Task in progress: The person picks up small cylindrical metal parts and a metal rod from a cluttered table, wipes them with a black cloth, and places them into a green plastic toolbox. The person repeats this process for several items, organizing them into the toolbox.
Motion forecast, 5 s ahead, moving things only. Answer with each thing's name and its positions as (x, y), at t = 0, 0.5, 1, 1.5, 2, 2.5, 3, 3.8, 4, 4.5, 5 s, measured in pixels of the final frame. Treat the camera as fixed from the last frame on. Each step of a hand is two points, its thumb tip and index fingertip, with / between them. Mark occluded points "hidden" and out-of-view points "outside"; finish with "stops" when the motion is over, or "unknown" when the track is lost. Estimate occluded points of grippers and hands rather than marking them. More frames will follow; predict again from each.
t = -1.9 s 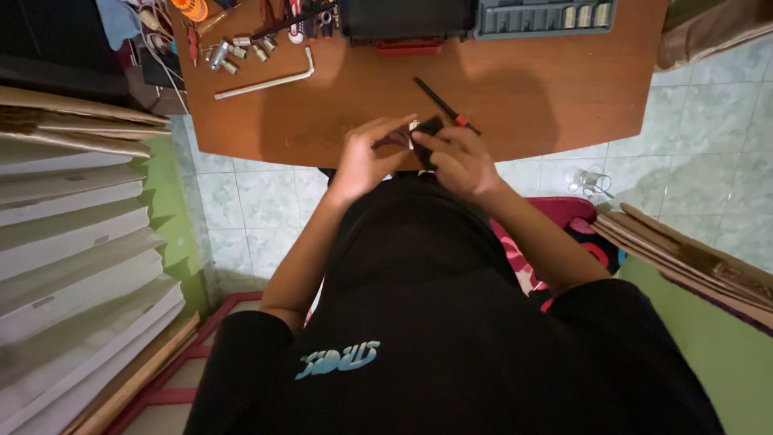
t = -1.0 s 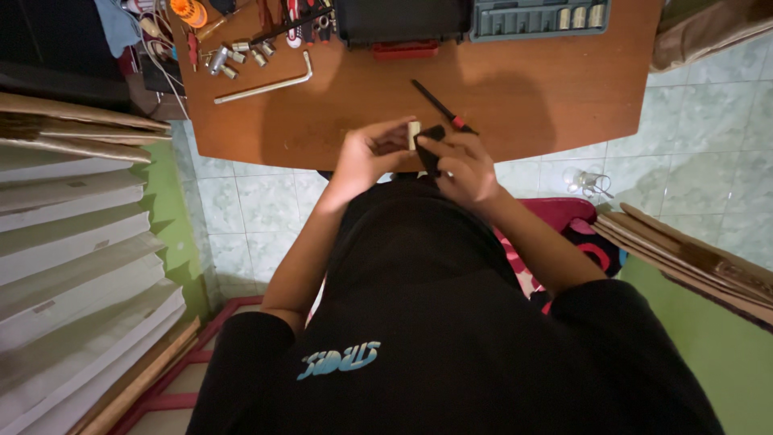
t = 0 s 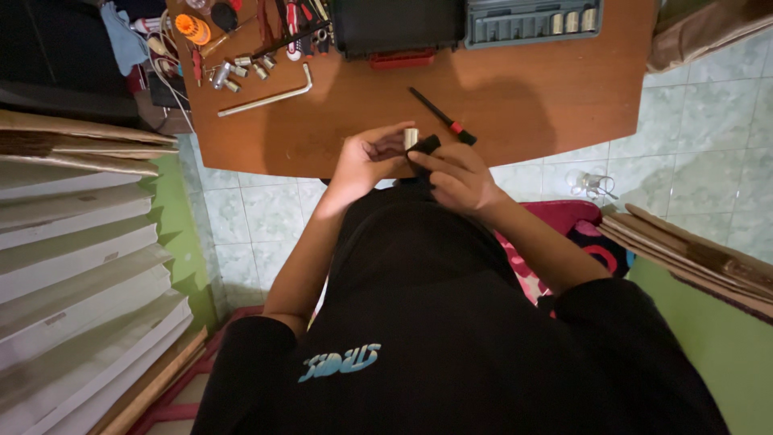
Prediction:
right hand: (431, 176)/(442, 180) (428, 180)/(437, 177) (431, 181)/(438, 177) (437, 140)/(449, 138) (418, 150)/(431, 140) (429, 142)/(429, 131) (440, 153)/(435, 138) (421, 176)/(423, 174) (430, 160)/(428, 157) stops

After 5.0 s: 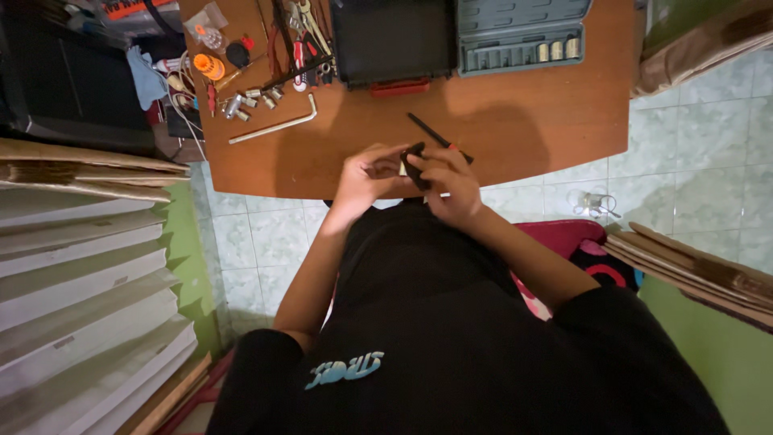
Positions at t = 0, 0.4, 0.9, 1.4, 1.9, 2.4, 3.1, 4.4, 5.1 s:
cylindrical metal socket: (403, 166) (405, 160) (404, 155) (399, 154) (400, 172) (399, 168) (404, 159) (404, 202) (428, 215)
left hand: (405, 182)/(406, 149) (405, 176)/(406, 149) (403, 174)/(404, 146) (399, 174)/(402, 146) (399, 183)/(402, 150) (398, 182)/(399, 149) (405, 172)/(403, 148) (403, 215)/(407, 190) (419, 224)/(424, 206)
right hand: (425, 178)/(424, 174) (426, 179)/(429, 167) (430, 186)/(428, 177) (427, 182)/(425, 168) (422, 179)/(413, 163) (433, 161)/(415, 144) (423, 150)/(422, 141) (409, 220)/(407, 188) (434, 229)/(433, 204)

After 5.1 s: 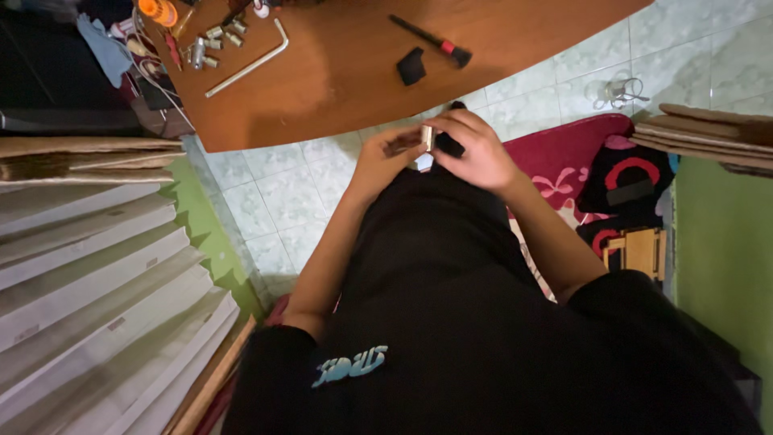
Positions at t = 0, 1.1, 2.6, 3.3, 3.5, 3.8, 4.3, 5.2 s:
cylindrical metal socket: (426, 138) outside outside outside outside outside outside outside
left hand: (419, 150)/(422, 129) (532, 13)/(530, 3) outside outside outside outside outside (455, 71)/(436, 41)
right hand: (435, 152)/(429, 123) (553, 13)/outside outside outside outside outside outside (500, 16)/(499, 4)

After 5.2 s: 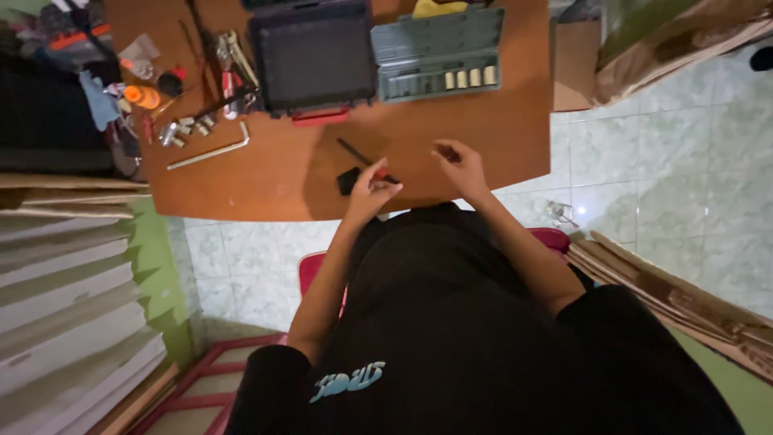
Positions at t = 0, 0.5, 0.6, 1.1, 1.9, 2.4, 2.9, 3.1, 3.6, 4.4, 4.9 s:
small black cloth: (348, 181) (348, 181) (348, 181) (348, 181) (348, 181) (366, 172) (344, 174) (324, 179) (291, 180) stops
L-shaped metal rod: (216, 152) (216, 152) (216, 152) (216, 152) (216, 152) (216, 152) (216, 152) (216, 152) (216, 152) (216, 152) (264, 141)
left hand: (397, 188)/(384, 160) (335, 238)/(325, 212) (324, 248)/(313, 221) (307, 257)/(296, 234) (312, 236)/(304, 218) (308, 222)/(300, 207) (263, 202)/(257, 184) (232, 193)/(223, 179) (203, 165)/(196, 151) (218, 154)/(221, 144) (230, 160)/(231, 153)
right hand: (434, 155)/(436, 144) (367, 210)/(369, 201) (357, 216)/(360, 207) (345, 214)/(350, 202) (361, 208)/(360, 185) (355, 211)/(354, 186) (333, 190)/(334, 177) (308, 187)/(310, 179) (282, 177)/(285, 168) (287, 176)/(291, 175) (293, 172)/(294, 168)

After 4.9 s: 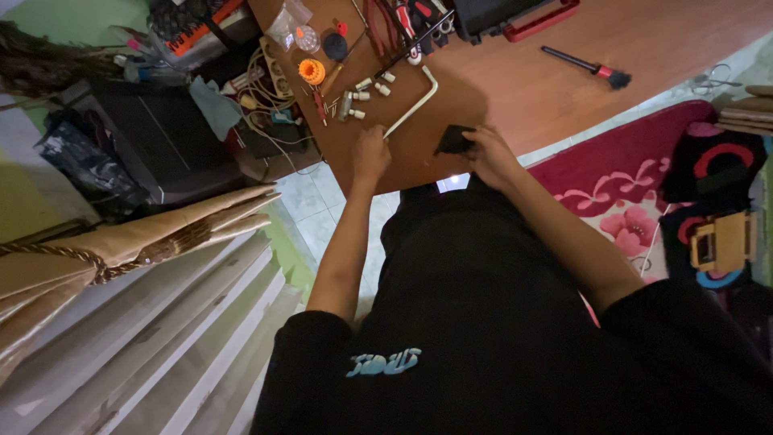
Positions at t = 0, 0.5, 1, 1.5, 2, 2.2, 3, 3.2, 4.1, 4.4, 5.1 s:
small black cloth: (454, 140) (461, 138) (488, 141) (511, 172) (511, 185) (486, 197) (473, 201) (492, 179) (568, 106) (540, 136) (528, 138)
L-shaped metal rod: (414, 109) (426, 117) (432, 140) (485, 185) (487, 231) (489, 233) (494, 251) (485, 264) (506, 248) (508, 250) (511, 267)
left hand: (385, 140)/(384, 133) (407, 149)/(406, 138) (412, 167)/(410, 155) (457, 201)/(451, 190) (472, 223)/(463, 208) (469, 226)/(461, 209) (463, 233)/(458, 219) (463, 234)/(458, 221) (473, 237)/(467, 223) (475, 239)/(470, 224) (475, 243)/(471, 229)
right hand: (467, 134)/(464, 130) (478, 133)/(474, 128) (505, 136)/(509, 136) (528, 176)/(519, 166) (512, 198)/(526, 209) (500, 225)/(503, 228) (490, 222)/(492, 227) (497, 203)/(503, 207) (589, 120)/(576, 113) (544, 161)/(538, 140) (541, 142)/(539, 124)

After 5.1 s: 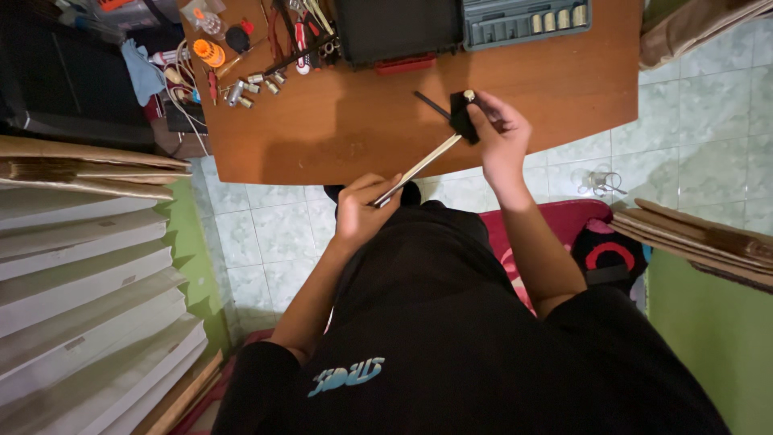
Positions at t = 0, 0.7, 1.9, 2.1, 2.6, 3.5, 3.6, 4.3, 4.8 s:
small black cloth: (463, 116) (467, 119) (473, 119) (477, 119) (478, 118) (479, 101) (474, 101) (430, 141) (470, 98)
L-shaped metal rod: (432, 156) (433, 155) (436, 160) (437, 161) (440, 160) (436, 151) (437, 151) (424, 154) (441, 136)
right hand: (473, 107)/(474, 91) (478, 112)/(475, 94) (491, 105)/(480, 100) (491, 104)/(481, 100) (492, 103)/(479, 96) (494, 116)/(502, 83) (486, 113)/(492, 86) (448, 140)/(439, 137) (488, 95)/(477, 97)

